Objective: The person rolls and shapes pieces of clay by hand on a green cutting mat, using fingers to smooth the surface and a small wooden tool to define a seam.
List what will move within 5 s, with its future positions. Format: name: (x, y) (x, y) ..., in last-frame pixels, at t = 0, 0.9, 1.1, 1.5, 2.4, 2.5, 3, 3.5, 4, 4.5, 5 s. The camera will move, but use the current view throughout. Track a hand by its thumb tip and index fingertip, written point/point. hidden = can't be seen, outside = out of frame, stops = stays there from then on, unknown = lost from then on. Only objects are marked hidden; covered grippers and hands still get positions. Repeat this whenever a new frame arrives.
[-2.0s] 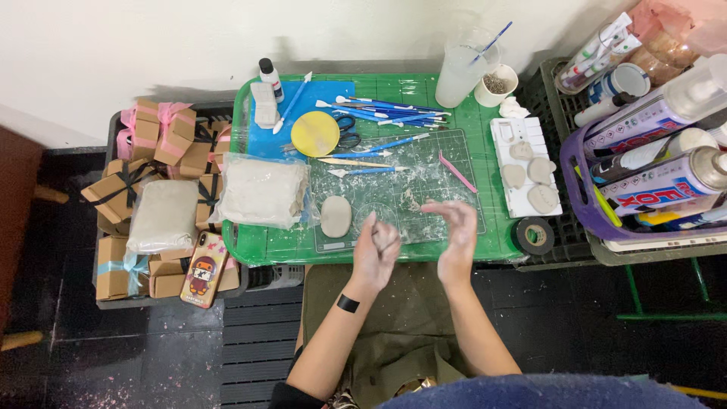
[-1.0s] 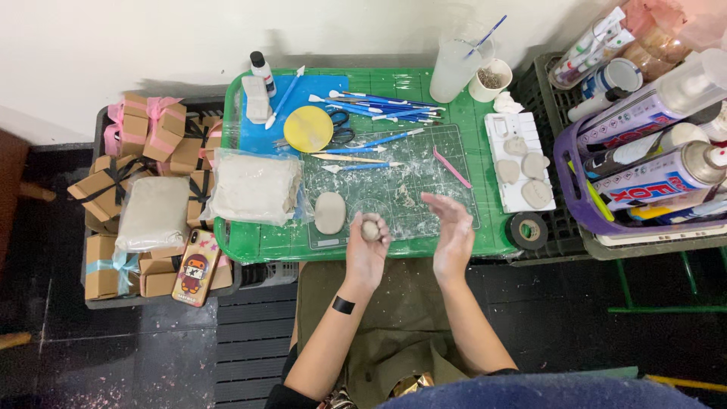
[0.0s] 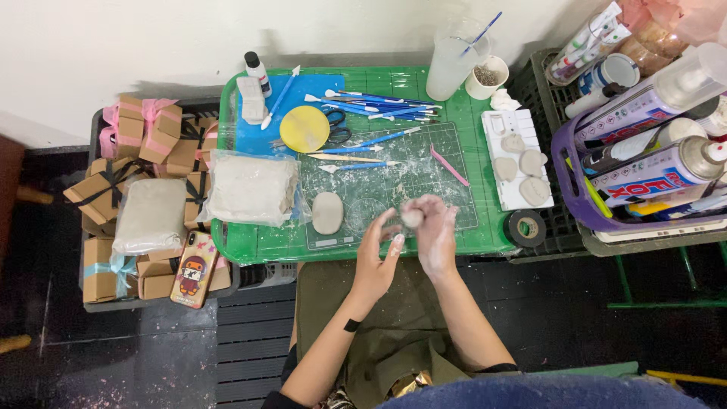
round lump of grey clay: (411, 217) (401, 226) (402, 226) (402, 229) hidden hidden hidden (405, 219) (433, 219) hidden hidden
small scrap of grey clay: hidden hidden hidden hidden (339, 232) (334, 234) (300, 235) (301, 201) (314, 176) (301, 167) (301, 167)
left hand: (403, 239)/(394, 212) (402, 239)/(396, 215) (400, 239)/(397, 218) (399, 240)/(397, 220) (342, 235)/(341, 214) (330, 236)/(334, 216) (305, 237)/(296, 219) (310, 204)/(286, 178) (315, 174)/(302, 146) (395, 240)/(418, 203) (327, 230)/(379, 188)
right hand: (457, 204)/(427, 211) (406, 233)/(406, 216) (406, 233)/(404, 216) (406, 233)/(403, 219) (451, 206)/(442, 221) (456, 206)/(449, 228) (417, 218)/(407, 207) (402, 215)/(395, 209) (447, 196)/(429, 205) (433, 254)/(438, 195) (351, 352)/(363, 252)

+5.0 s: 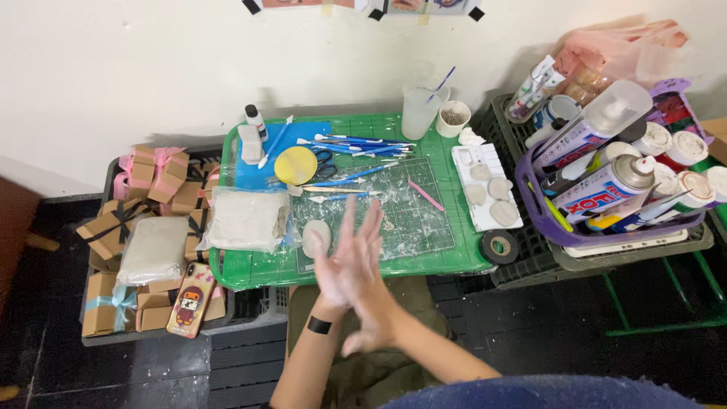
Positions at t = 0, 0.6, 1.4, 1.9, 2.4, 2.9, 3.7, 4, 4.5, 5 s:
left hand: (312, 235)/(358, 200) (324, 257)/(358, 213) (338, 253)/(383, 217) (331, 243)/(382, 211) (339, 255)/(385, 224) (295, 254)/(348, 207) (334, 258)/(378, 225) (350, 255)/(393, 222) (332, 237)/(370, 213) (336, 250)/(376, 212)
right hand: (332, 338)/(341, 247) (350, 323)/(350, 242) (358, 297)/(381, 206) (350, 351)/(350, 264) (379, 272)/(393, 202) (327, 368)/(318, 300) (376, 308)/(373, 231) (379, 338)/(380, 242) (357, 304)/(366, 235) (339, 322)/(336, 259)

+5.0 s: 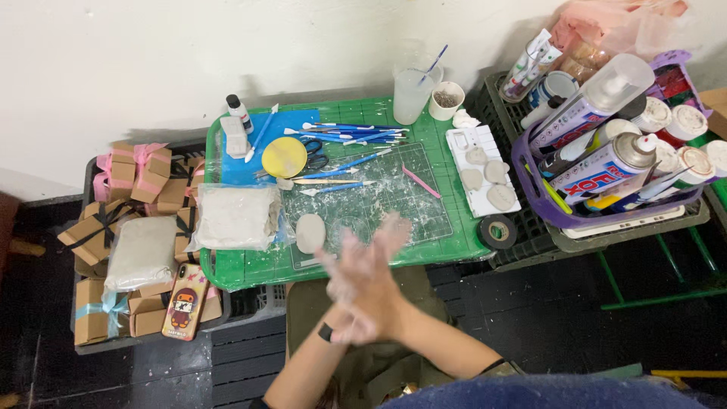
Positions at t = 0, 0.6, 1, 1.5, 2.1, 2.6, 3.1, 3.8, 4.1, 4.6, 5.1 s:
round lump of grey clay: hidden hidden hidden (366, 262) (365, 238) hidden hidden hidden (353, 242) (361, 237) hidden
left hand: (332, 251)/(373, 210) (296, 241)/(338, 194) (338, 259)/(347, 202) (384, 267)/(380, 243) (373, 244)/(362, 216) (309, 253)/(290, 232) (276, 248)/(260, 235) (297, 246)/(292, 239) (322, 244)/(318, 236) (368, 251)/(365, 228) (340, 248)/(322, 210)
right hand: (338, 324)/(332, 260) (337, 313)/(338, 246) (332, 308)/(338, 228) (412, 232)/(397, 217) (403, 235)/(391, 230) (332, 223)/(338, 186) (352, 237)/(369, 196) (332, 208)/(344, 173) (365, 206)/(376, 170) (400, 234)/(396, 225) (344, 189)/(351, 157)

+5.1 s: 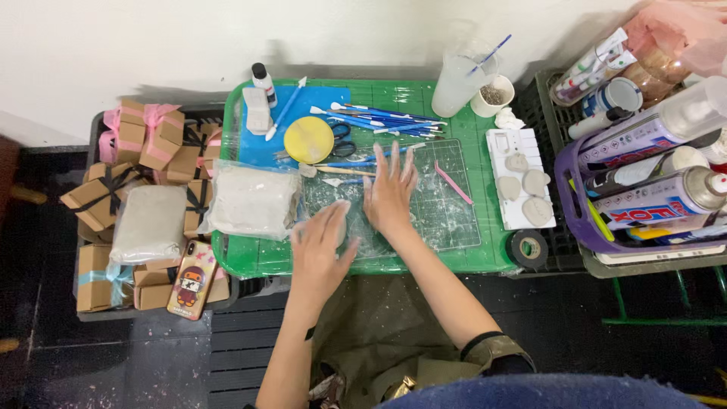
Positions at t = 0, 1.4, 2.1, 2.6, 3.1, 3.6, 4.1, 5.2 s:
thin wooden sculpting tool: (346, 172) (346, 172) (346, 172) (350, 170) (359, 164) (397, 227) stops
left hand: (360, 247)/(345, 206) (358, 218)/(361, 192) (429, 189)/(414, 154) (296, 240)/(286, 218) (300, 237)/(299, 218) (394, 254)/(381, 223) (402, 253)/(382, 215) (409, 266)/(381, 218)
right hand: (367, 179)/(379, 145) (445, 163)/(455, 141) (474, 187)/(477, 175) (371, 167)/(371, 160) (382, 169)/(384, 161) (417, 233)/(411, 224) (411, 242)/(409, 211) (407, 242)/(408, 212)

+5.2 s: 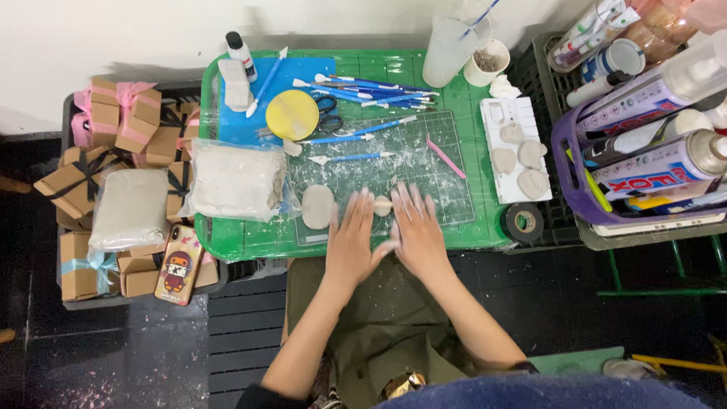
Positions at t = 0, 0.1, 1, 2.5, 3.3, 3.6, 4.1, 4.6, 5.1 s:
thin wooden sculpting tool: (385, 203) (384, 198) (385, 209) (383, 204) hidden hidden (399, 192) stops
left hand: (398, 247)/(369, 198) (395, 232)/(365, 188) (365, 228)/(368, 207) (339, 237)/(339, 218) (328, 219)/(319, 194) (331, 224)/(319, 195) (372, 220)/(366, 193) (383, 221)/(377, 194) (386, 215)/(382, 193)
right hand: (396, 223)/(396, 191) (395, 219)/(394, 186) (409, 206)/(402, 196) (378, 201)/(369, 167) (344, 221)/(354, 171) (350, 222)/(362, 172) (388, 223)/(402, 187) (419, 208)/(416, 198) (423, 204)/(421, 195)

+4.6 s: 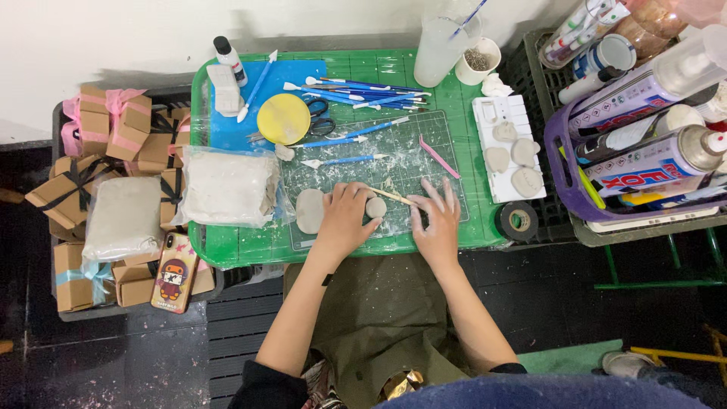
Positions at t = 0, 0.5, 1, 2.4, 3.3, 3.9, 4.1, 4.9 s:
thin wooden sculpting tool: (392, 195) (396, 197) (377, 208) (373, 210) (378, 209) (374, 209) stops
left hand: (378, 224)/(371, 197) (381, 217)/(376, 196) (349, 215)/(352, 194) (389, 258)/(360, 217) (397, 263)/(362, 223) (386, 255)/(376, 235) (381, 261)/(371, 236) (382, 252)/(371, 231)
right hand: (414, 209)/(411, 199) (418, 205)/(415, 196) (397, 213)/(391, 202) (392, 235)/(385, 200) (398, 226)/(380, 197) (383, 203)/(368, 196) (389, 205)/(368, 193) (375, 205)/(349, 191)

